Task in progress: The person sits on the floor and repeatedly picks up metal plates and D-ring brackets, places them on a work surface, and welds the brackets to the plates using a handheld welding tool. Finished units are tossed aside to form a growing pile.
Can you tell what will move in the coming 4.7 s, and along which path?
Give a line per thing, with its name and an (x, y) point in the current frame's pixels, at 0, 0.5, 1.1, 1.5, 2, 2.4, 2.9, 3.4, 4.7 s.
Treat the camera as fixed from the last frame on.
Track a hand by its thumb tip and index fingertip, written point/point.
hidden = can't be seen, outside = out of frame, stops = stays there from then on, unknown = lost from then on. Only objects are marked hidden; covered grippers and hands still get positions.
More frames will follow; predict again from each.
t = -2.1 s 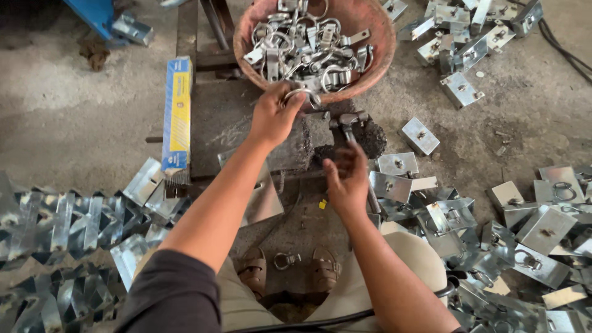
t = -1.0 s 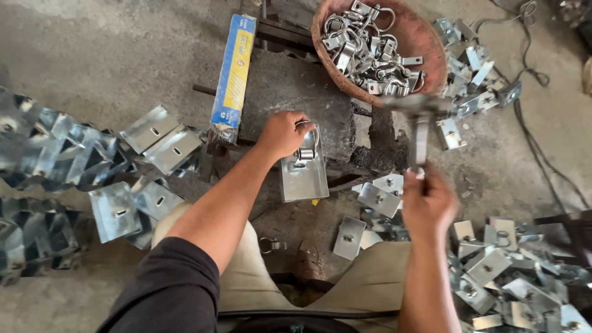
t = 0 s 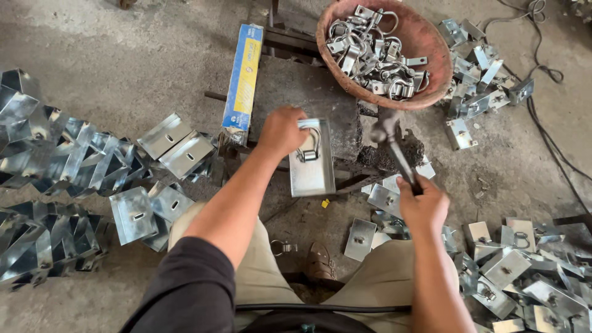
metal D-ring bracket: (308, 145) (310, 123) (313, 120) (317, 119) (321, 119) (320, 117) (320, 117) (319, 117) hidden
slotted galvanized metal plate: (312, 161) (306, 126) (306, 122) (310, 121) (312, 122) (308, 122) stops
ball-peen hammer: (399, 155) (392, 161) (400, 168) stops
black welding electrode holder: hidden hidden (460, 281) (466, 270) (417, 171) (383, 160) (378, 162) stops
left hand: (307, 129)/(303, 115) (306, 166)/(309, 154) (310, 114)/(310, 111) (311, 111)/(312, 106) (315, 112)/(315, 109) (313, 111)/(314, 108) stops
right hand: (400, 182)/(410, 176) (389, 186)/(399, 172) (449, 266)/(461, 273) (464, 261)/(457, 258) (425, 177)/(412, 171) (365, 178)/(381, 161) (355, 183)/(374, 162) stops

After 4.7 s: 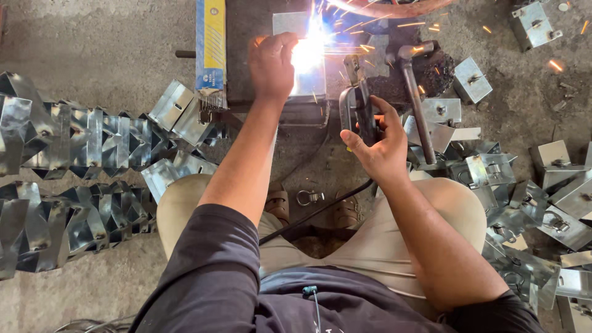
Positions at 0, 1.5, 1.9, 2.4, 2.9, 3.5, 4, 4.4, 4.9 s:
metal D-ring bracket: hidden (301, 46) (309, 53) (307, 71) hidden hidden hidden hidden (312, 68)
slotted galvanized metal plate: (300, 54) (303, 64) (305, 52) (307, 75) stops
black welding electrode holder: (359, 106) (428, 98) (423, 105) (383, 112) (373, 113) (374, 111) (373, 113) (372, 113) (397, 104)
left hand: (291, 44)/(295, 38) (261, 108)/(312, 100) (275, 92)/(289, 72) (265, 113)/(258, 51) (268, 113)/(263, 52) (270, 111)/(263, 47) (269, 109)/(263, 45) (269, 109)/(262, 44) (282, 109)/(270, 48)
right hand: (343, 133)/(372, 99) (423, 112)/(438, 93) (420, 118)/(433, 95) (374, 133)/(393, 104) (365, 134)/(383, 105) (366, 131)/(381, 103) (366, 131)/(381, 103) (365, 132)/(380, 104) (400, 116)/(404, 90)

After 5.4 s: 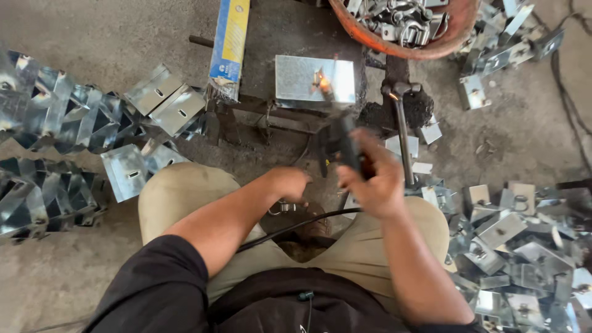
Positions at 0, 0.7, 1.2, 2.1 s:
black welding electrode holder: (339, 141) (298, 127) stops
left hand: (304, 206)/(310, 183) (319, 191)/(318, 180) (323, 192)/(324, 178) (325, 191)/(330, 175)
right hand: (345, 167)/(359, 133) (299, 153)/(306, 123) (300, 151)/(306, 120) (304, 149)/(310, 120)

